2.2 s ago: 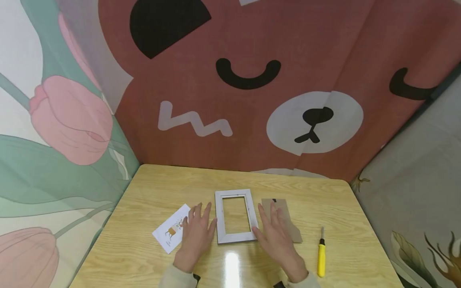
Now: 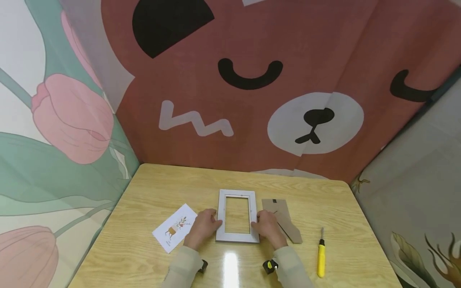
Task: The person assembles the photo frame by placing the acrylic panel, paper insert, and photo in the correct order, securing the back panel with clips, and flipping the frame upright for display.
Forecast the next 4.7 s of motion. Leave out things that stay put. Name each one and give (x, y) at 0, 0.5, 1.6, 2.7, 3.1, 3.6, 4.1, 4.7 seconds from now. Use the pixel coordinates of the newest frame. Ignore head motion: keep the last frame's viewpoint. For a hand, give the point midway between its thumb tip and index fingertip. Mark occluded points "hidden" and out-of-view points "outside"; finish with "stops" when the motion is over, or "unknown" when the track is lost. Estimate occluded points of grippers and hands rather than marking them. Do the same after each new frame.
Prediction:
clear acrylic panel: hidden (192, 188) (192, 190) (214, 206) (223, 215) (231, 218) (235, 218) (236, 218)
left hand: (220, 218) (189, 186) (183, 189) (205, 210) (213, 219) (222, 223) (226, 225) (227, 226)

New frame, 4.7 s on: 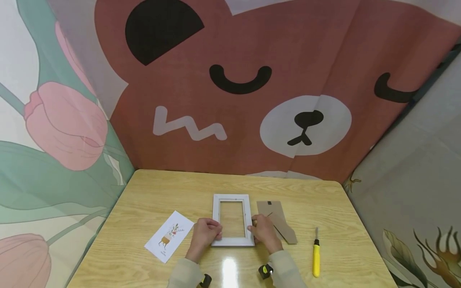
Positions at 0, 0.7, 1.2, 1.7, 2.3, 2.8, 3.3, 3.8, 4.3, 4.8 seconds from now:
left hand: (222, 229) (222, 228) (222, 228) (221, 229) (221, 229) (222, 230) (223, 231) (222, 231) (195, 229) (182, 237)

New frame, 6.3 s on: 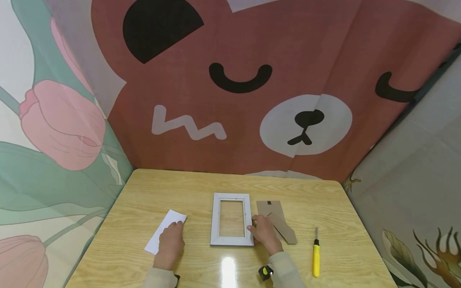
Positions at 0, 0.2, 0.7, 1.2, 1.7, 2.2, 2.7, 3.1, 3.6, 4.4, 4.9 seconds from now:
deer picture card: (165, 230) (166, 230) (166, 229) (169, 227) (180, 222) (186, 227) (193, 226) (197, 220) (207, 217) (213, 220) (215, 220)
left hand: (180, 235) (178, 235) (177, 235) (176, 232) (180, 228) (186, 225) (192, 220) (197, 214) (204, 210) (210, 214) (211, 215)

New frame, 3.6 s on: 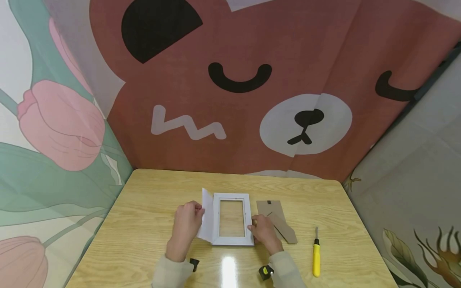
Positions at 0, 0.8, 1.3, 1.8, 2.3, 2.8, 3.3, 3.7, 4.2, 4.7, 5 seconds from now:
deer picture card: (207, 217) (213, 220) (214, 220) (214, 218) (217, 218) (220, 218) (221, 218) (224, 219) stops
left hand: (204, 210) (209, 214) (211, 216) (211, 214) (214, 213) (215, 214) (216, 214) (218, 214) (216, 217) stops

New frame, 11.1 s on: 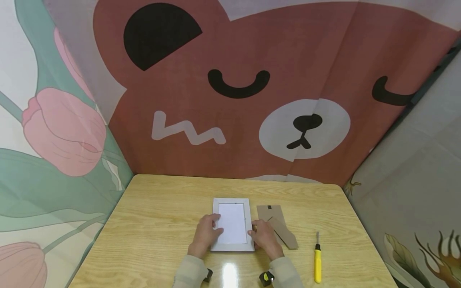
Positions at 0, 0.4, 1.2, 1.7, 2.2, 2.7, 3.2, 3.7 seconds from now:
right hand: (251, 229) (251, 229) (251, 230) (251, 229) (263, 222) (279, 225) (280, 227) (277, 232)

